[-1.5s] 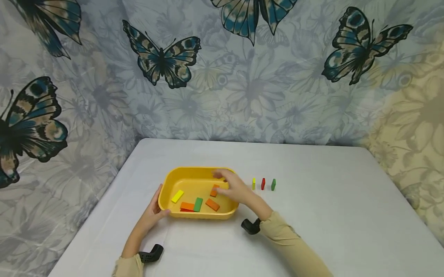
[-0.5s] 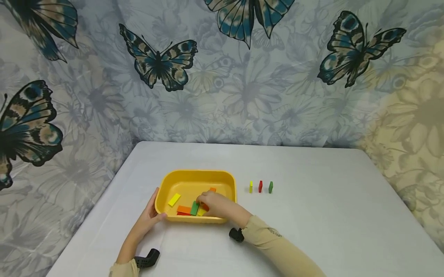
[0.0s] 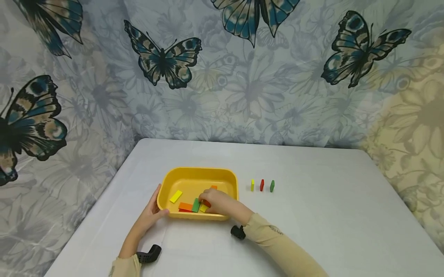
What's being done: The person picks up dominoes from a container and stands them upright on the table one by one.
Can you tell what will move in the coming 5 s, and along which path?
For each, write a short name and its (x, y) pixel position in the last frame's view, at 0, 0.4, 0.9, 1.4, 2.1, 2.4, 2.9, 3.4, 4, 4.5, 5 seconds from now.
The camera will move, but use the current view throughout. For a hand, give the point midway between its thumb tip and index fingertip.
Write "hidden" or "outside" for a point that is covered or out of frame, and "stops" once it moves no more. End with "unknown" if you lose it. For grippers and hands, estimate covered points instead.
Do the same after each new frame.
yellow domino: (203, 208) (205, 208) (206, 206) (205, 207) (205, 206) (205, 206) (205, 206) (204, 205) (213, 192) (243, 183) (271, 181)
right hand: (207, 209) (209, 209) (211, 207) (210, 208) (210, 208) (210, 207) (211, 208) (210, 206) (217, 193) (244, 184) (274, 181)

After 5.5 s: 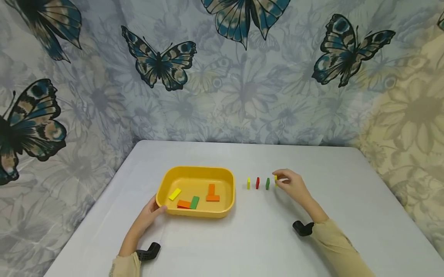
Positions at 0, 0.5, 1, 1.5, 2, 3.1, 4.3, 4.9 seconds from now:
right hand: (281, 178) (285, 184) (284, 184) (285, 178) (278, 178) (229, 179) (218, 194) (219, 192)

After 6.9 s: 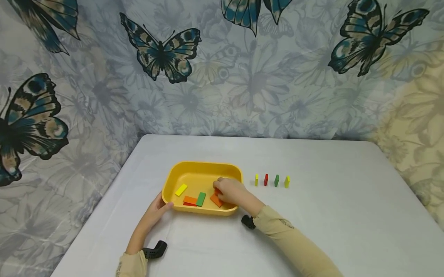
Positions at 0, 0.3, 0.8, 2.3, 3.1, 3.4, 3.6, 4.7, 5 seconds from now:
yellow plastic tray: (203, 188) (203, 188) (202, 188) (202, 188) (203, 188) (208, 182) (209, 181) (205, 187) (205, 186)
orange domino: (217, 192) (218, 192) (217, 192) (217, 191) (218, 191) (222, 190) (224, 190) (245, 170) (276, 168)
right hand: (223, 193) (223, 193) (223, 193) (223, 194) (223, 193) (226, 193) (226, 192) (250, 173) (283, 168)

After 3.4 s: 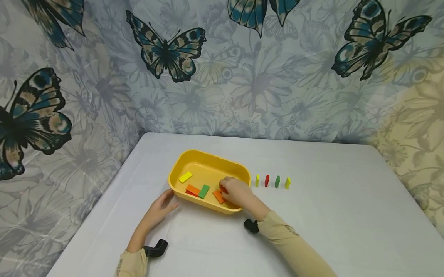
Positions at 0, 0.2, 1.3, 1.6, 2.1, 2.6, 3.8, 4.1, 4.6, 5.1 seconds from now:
orange domino: (223, 189) (226, 189) (247, 170) (279, 169) (307, 181) (302, 183) stops
green domino: (204, 191) (204, 191) (204, 191) (204, 191) (204, 191) (204, 191) (204, 191) (204, 191) (204, 191) (214, 201)
right hand: (227, 192) (228, 192) (253, 173) (285, 169) (313, 180) (309, 183) (246, 170) (225, 176) (211, 191) (213, 202)

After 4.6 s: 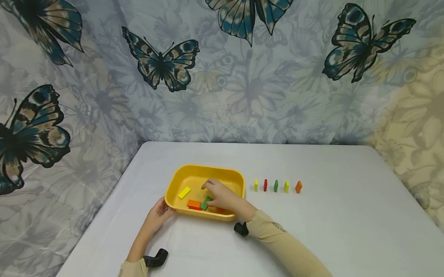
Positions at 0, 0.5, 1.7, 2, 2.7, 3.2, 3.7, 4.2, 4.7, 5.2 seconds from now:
green domino: (206, 203) (207, 205) (211, 199) (235, 194) (255, 199) stops
right hand: (208, 197) (211, 208) (218, 200) (240, 195) (262, 201) (262, 202) (263, 202) (262, 202) (265, 194) (243, 187)

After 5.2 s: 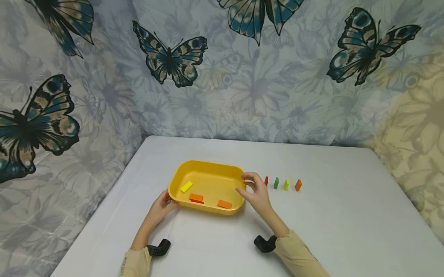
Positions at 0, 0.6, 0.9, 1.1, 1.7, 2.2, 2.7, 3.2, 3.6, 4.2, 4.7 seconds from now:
orange domino: (225, 204) (225, 204) (222, 203) (222, 203) (220, 201) (219, 198) (226, 189) (257, 186) (268, 190) (268, 194) (268, 195)
right hand: (246, 183) (226, 200) (229, 203) (228, 203) (224, 203) (224, 199) (229, 191) (261, 188) (272, 191) stops

